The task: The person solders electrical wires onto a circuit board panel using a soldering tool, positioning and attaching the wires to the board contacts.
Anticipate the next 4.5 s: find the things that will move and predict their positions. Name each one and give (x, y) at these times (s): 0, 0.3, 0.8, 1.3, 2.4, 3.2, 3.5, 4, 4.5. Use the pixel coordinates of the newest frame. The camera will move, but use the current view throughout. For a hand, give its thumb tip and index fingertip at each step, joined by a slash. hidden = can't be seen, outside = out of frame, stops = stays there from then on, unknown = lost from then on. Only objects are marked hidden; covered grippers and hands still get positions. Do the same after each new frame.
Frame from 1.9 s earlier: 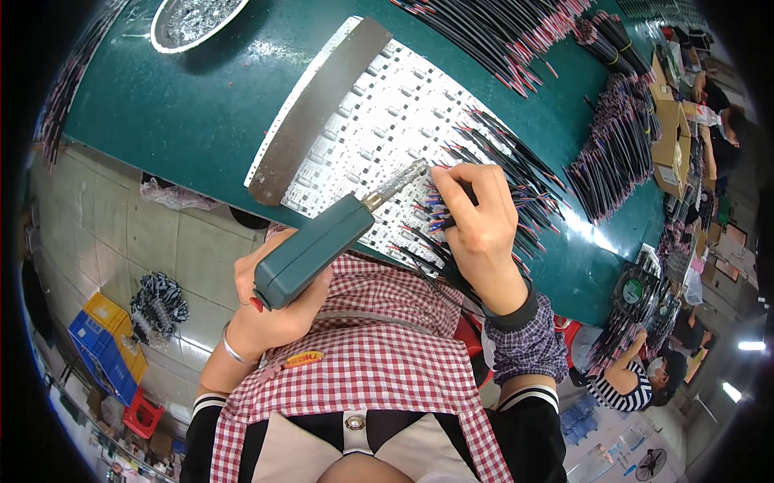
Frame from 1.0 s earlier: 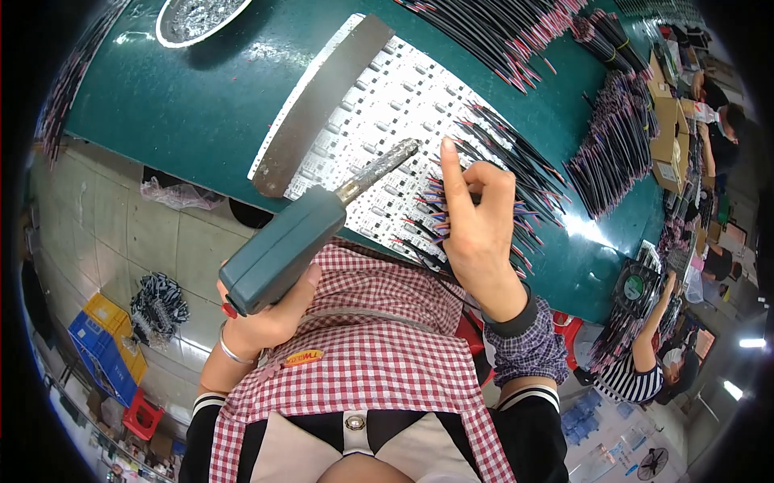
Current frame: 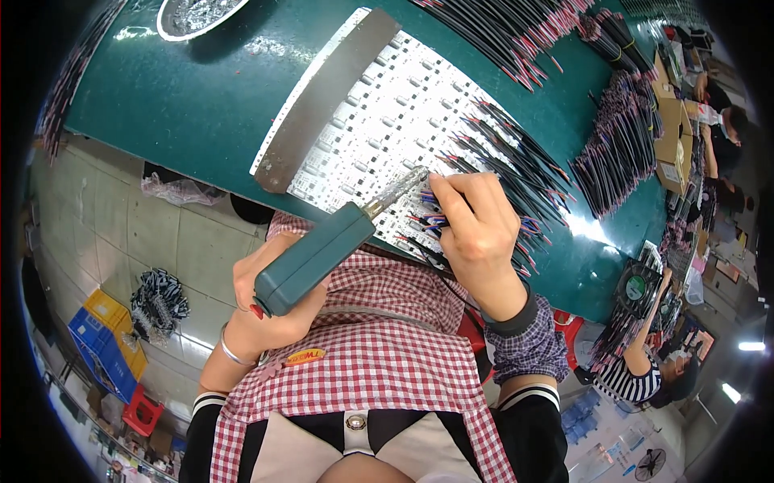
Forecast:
green soldering gun: (334, 244) (323, 244) (331, 248) (307, 242) (325, 258) (325, 261) (319, 261) (301, 256) (310, 257)
bunch of black wires with blue and red tips: (480, 225) (480, 225) (478, 225) (478, 229) (471, 238) (472, 237) (469, 239) (478, 242) (469, 242)
left hand: (318, 277)/(318, 258) (311, 284)/(313, 268) (314, 282)/(315, 266) (308, 286)/(308, 276) (310, 291)/(312, 273) (310, 292)/(310, 277) (308, 291)/(308, 278) (303, 297)/(299, 276) (305, 297)/(302, 279)
right hand: (447, 203)/(440, 177) (448, 205)/(442, 177) (445, 207)/(438, 178) (458, 209)/(438, 174) (443, 220)/(430, 192) (442, 217)/(430, 191) (446, 227)/(426, 194) (461, 227)/(453, 185) (437, 230)/(426, 203)

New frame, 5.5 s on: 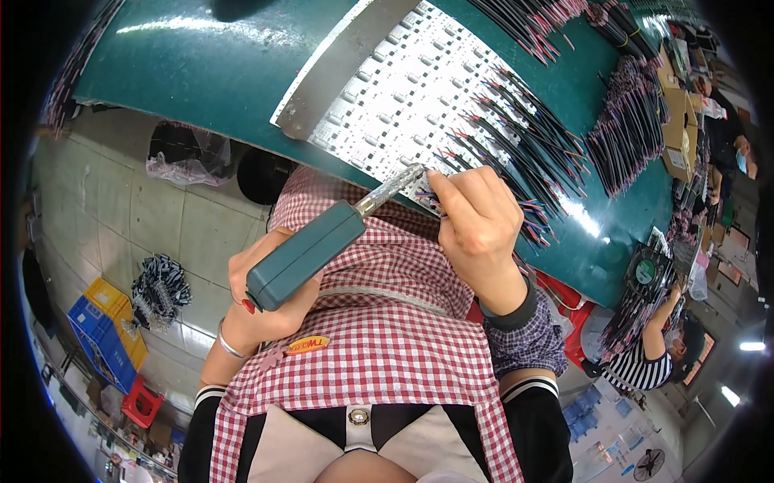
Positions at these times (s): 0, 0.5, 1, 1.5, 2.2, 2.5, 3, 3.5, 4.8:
green soldering gun: (327, 239) (321, 244) (310, 244) (293, 236) (314, 248) (321, 252) (309, 259) (318, 263) (239, 191)
bunch of black wires with blue and red tips: (481, 211) (480, 211) (481, 211) (487, 213) (475, 228) (476, 226) (476, 224) (476, 226) hidden
left hand: (313, 274)/(312, 256) (311, 278)/(310, 258) (306, 279)/(304, 263) (303, 280)/(304, 268) (306, 285)/(304, 267) (310, 282)/(307, 266) (302, 289)/(301, 275) (310, 288)/(308, 268) (272, 237)/(250, 192)
right hand: (457, 203)/(437, 173) (445, 197)/(437, 175) (455, 201)/(436, 174) (454, 194)/(454, 150) (443, 223)/(432, 188) (445, 221)/(433, 187) (446, 216)/(432, 188) (440, 217)/(428, 191) (486, 17)/outside

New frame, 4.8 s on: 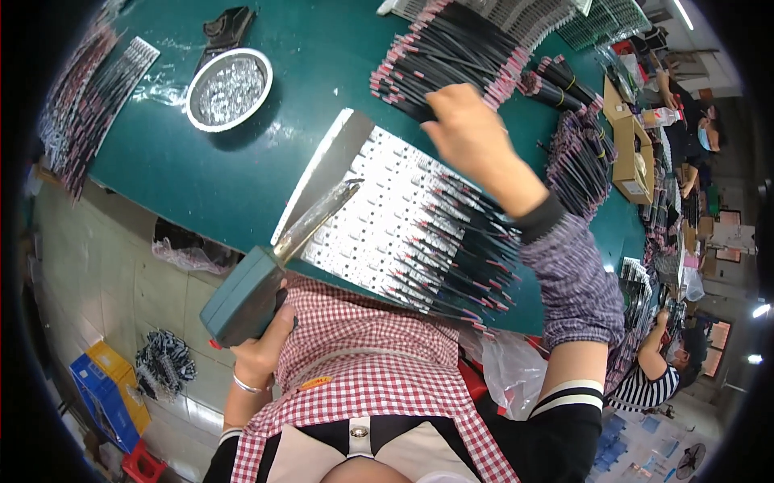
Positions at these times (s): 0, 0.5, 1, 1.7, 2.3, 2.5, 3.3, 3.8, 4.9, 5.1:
green soldering gun: (260, 278) (219, 252) (208, 260) (153, 289) (280, 230) (310, 217) (351, 205) (359, 208) (348, 215) (352, 216)
bunch of black wires with red and white tips: (429, 106) (419, 108) (431, 89) (437, 113) (478, 209) (478, 205) (474, 200) stops
left hand: (286, 312)/(268, 278) (244, 285)/(223, 253) (233, 294)/(206, 261) (207, 315)/(165, 267) (304, 285)/(284, 239) (323, 268)/(311, 233) (347, 244)/(344, 227) (350, 242)/(344, 231) (343, 248)/(339, 237) (343, 251)/(341, 238)
right hand: (430, 125)/(430, 101) (401, 103)/(408, 95) (418, 85)/(421, 74) (429, 161)/(433, 143) (441, 191)/(433, 171) (446, 190)/(435, 164) (449, 194)/(430, 165) (438, 186)/(430, 168) stops

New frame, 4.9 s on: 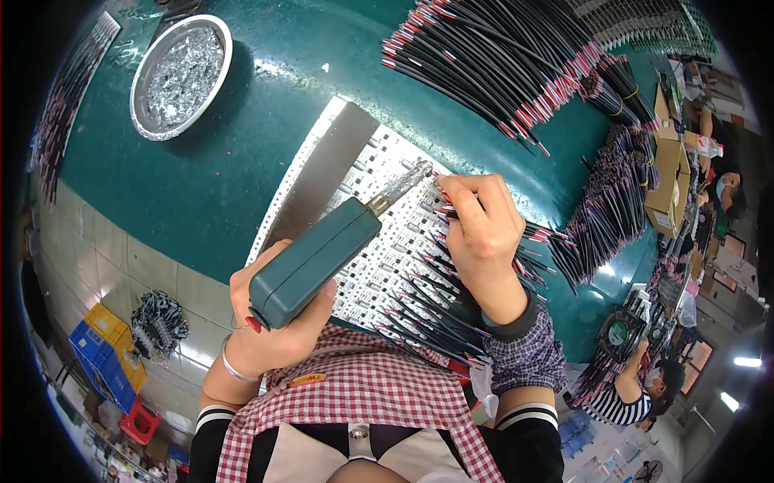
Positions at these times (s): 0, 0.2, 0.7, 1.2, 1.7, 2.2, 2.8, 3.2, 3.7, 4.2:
green soldering gun: (335, 242) (340, 243) (326, 244) (308, 247) (322, 251) (334, 253) (325, 258) stops
bunch of black wires with red and white tips: (491, 232) (490, 232) (489, 233) (485, 238) (482, 241) stops
left hand: (327, 282)/(324, 271) (328, 285)/(325, 273) (324, 290)/(321, 281) (317, 298)/(318, 291) (321, 300)/(324, 294) (324, 295)/(320, 282) (317, 301)/(314, 287) stops
right hand: (456, 196)/(447, 181) (457, 198)/(448, 182) (464, 206)/(445, 178) (467, 231)/(437, 176) (458, 229)/(437, 190) (455, 226)/(434, 191) stops

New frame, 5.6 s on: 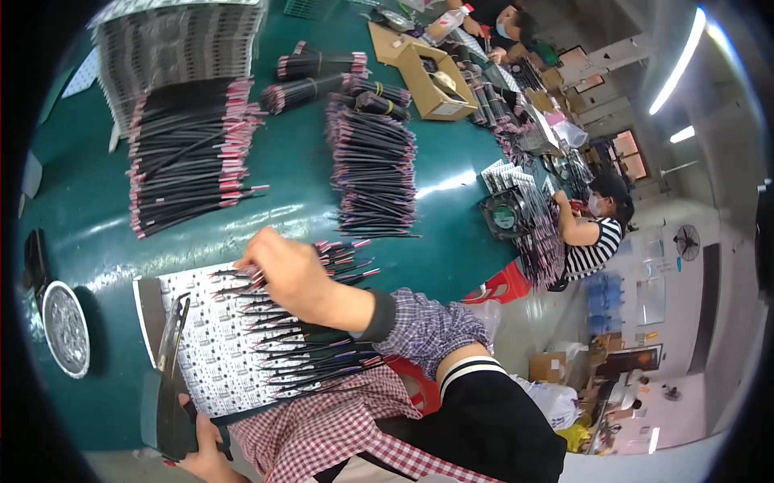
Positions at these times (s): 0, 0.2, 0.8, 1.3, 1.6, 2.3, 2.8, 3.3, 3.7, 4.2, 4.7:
green soldering gun: (167, 389) (166, 382) (165, 385) (162, 405) (182, 395) (204, 387) (211, 385) (208, 391) (214, 390) (214, 394) (212, 401)
bunch of black wires with red and white tips: (302, 263) (405, 187) (320, 186) (294, 184) (303, 292) (285, 304) (285, 304) (284, 304) (284, 304) hidden hidden
left hand: (194, 413)/(176, 398) (194, 406)/(175, 391) (194, 408)/(167, 393) (196, 426)/(166, 408) (212, 420)/(187, 403) (230, 415)/(219, 410) (229, 415)/(216, 403) (230, 420)/(217, 410) (233, 420)/(222, 410) (234, 423)/(221, 411) (233, 426)/(224, 419)
right hand: (260, 262)/(251, 256) (364, 162)/(356, 172) (286, 164)/(287, 168) (274, 221)/(273, 201) (276, 294)/(244, 287) (254, 307)/(233, 300) unknown

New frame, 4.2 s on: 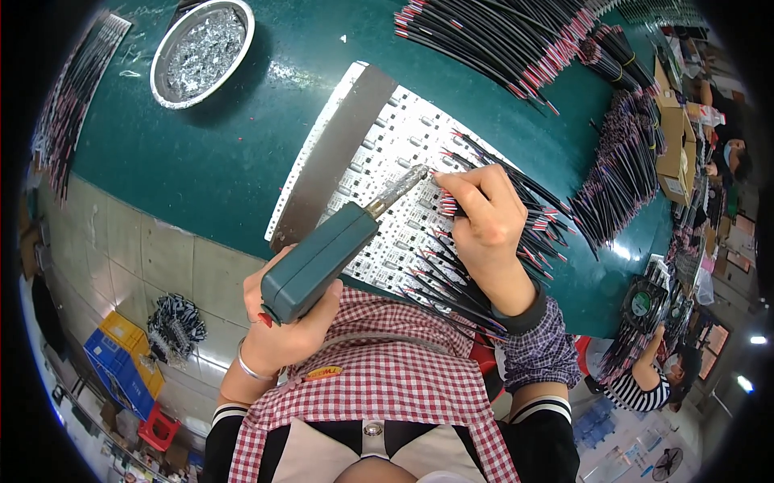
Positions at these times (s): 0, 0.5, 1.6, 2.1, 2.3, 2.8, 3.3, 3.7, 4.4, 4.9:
green soldering gun: (337, 244) (326, 248) (328, 238) (310, 249) (311, 253) (328, 254) (333, 256) (322, 258) (336, 260) (331, 264)
bunch of black wires with red and white tips: hidden hidden (491, 217) (487, 242) (482, 240) (479, 236) (479, 236) (478, 235) (487, 232) (487, 232)
left hand: (332, 287)/(330, 266) (327, 289)/(324, 276) (332, 284)/(332, 276) (324, 287)/(321, 280) (323, 293)/(321, 287) (327, 294)/(325, 277) (327, 294)/(325, 277) (321, 298)/(319, 280) stops

